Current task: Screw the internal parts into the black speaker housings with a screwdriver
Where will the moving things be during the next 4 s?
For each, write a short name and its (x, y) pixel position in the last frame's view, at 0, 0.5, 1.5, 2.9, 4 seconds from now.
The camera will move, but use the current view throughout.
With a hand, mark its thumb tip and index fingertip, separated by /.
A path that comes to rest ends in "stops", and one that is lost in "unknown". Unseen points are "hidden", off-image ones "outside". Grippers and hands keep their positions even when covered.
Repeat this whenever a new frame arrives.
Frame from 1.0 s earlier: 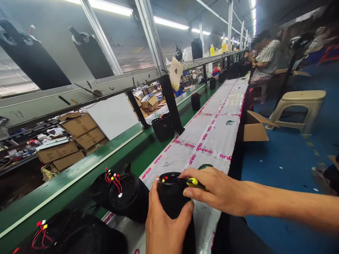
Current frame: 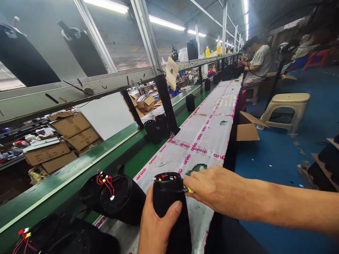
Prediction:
left hand: (178, 197)/(164, 181) (180, 197)/(162, 181) (170, 192)/(160, 181) (175, 198)/(168, 182) (183, 201)/(166, 181)
right hand: (188, 191)/(193, 191) (204, 191)/(196, 195) (185, 187)/(188, 184) (185, 192)/(184, 186) (190, 197)/(193, 194)

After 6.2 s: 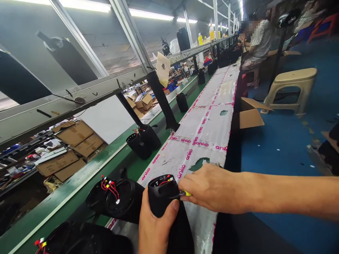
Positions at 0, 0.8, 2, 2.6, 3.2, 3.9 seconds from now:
black speaker housing with wires: (169, 210) (170, 211) (168, 200) (174, 211) stops
left hand: (176, 195)/(161, 183) (178, 199)/(157, 181) (176, 191)/(152, 181) (172, 193)/(158, 180) (178, 196)/(156, 180) (178, 195)/(153, 179)
right hand: (183, 196)/(188, 190) (193, 190)/(190, 193) (189, 193)/(188, 190) (184, 194)/(190, 187) (192, 191)/(194, 188) (198, 187)/(195, 192)

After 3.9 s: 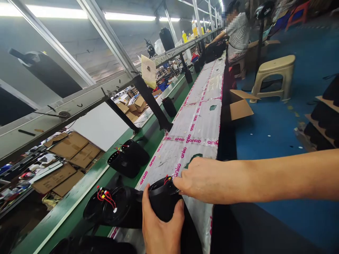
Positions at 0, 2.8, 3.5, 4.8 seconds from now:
yellow and black utility knife: (180, 192) (193, 163) (185, 183) (185, 181)
black speaker housing with wires: (171, 211) (128, 242) stops
black speaker housing with wires: hidden (184, 205) (177, 207) (176, 200)
left hand: (173, 196)/(148, 183) (172, 220)/(172, 180) (180, 189)/(150, 183) (177, 185)/(155, 177)
right hand: (191, 185)/(189, 190) (192, 191)/(189, 174) (186, 187)/(187, 187) (195, 173)/(189, 177)

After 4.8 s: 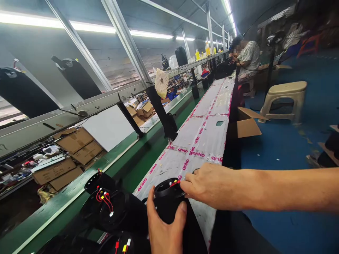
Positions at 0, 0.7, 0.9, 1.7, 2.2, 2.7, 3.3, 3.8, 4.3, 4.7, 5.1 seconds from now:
yellow and black utility knife: (185, 194) (191, 192) (193, 192) (185, 197) (186, 194) (183, 195) (205, 181) (205, 198) (196, 197) (189, 196) (186, 194)
black speaker housing with wires: (174, 213) (176, 209) (178, 209) (169, 209) (170, 208) (170, 207) (173, 213) (184, 214) (178, 211) stops
left hand: (177, 197)/(155, 185) (181, 197)/(158, 184) (183, 198)/(157, 182) (172, 193)/(142, 187) (175, 193)/(142, 188) (178, 193)/(141, 192) (173, 195)/(145, 187) (163, 211)/(162, 187) (170, 197)/(159, 190) (177, 194)/(162, 186) (179, 194)/(162, 184)
right hand: (196, 187)/(190, 190) (190, 194)/(191, 189) (189, 194)/(190, 189) (186, 203)/(189, 203) (185, 199)/(190, 200) (192, 200)/(189, 203) (197, 184)/(190, 177) (191, 207)/(188, 199) (192, 209)/(183, 191) (195, 191)/(194, 194) (199, 185)/(195, 192)

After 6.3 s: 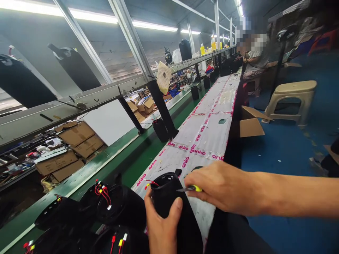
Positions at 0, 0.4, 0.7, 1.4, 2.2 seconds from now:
yellow and black utility knife: (196, 188) (193, 187) (187, 191) (189, 191) (193, 181)
left hand: (174, 194)/(156, 185) (173, 193)/(158, 182) (175, 193)/(157, 182) (183, 198)/(157, 182) (176, 194)/(155, 181)
right hand: (189, 191)/(190, 186) (191, 192)/(195, 189) (192, 189)/(192, 191) (204, 184)/(194, 190) (193, 183)/(195, 183)

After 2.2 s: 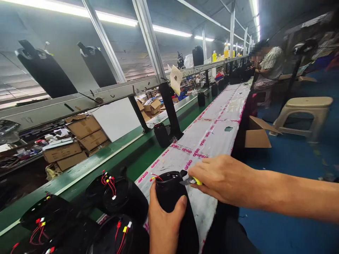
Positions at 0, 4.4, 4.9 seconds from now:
yellow and black utility knife: (197, 181) (194, 181) (193, 188)
black speaker housing with wires: (175, 208) (146, 170) (146, 170)
right hand: (196, 183)/(199, 183) (183, 187)/(182, 175) (194, 193)/(191, 195)

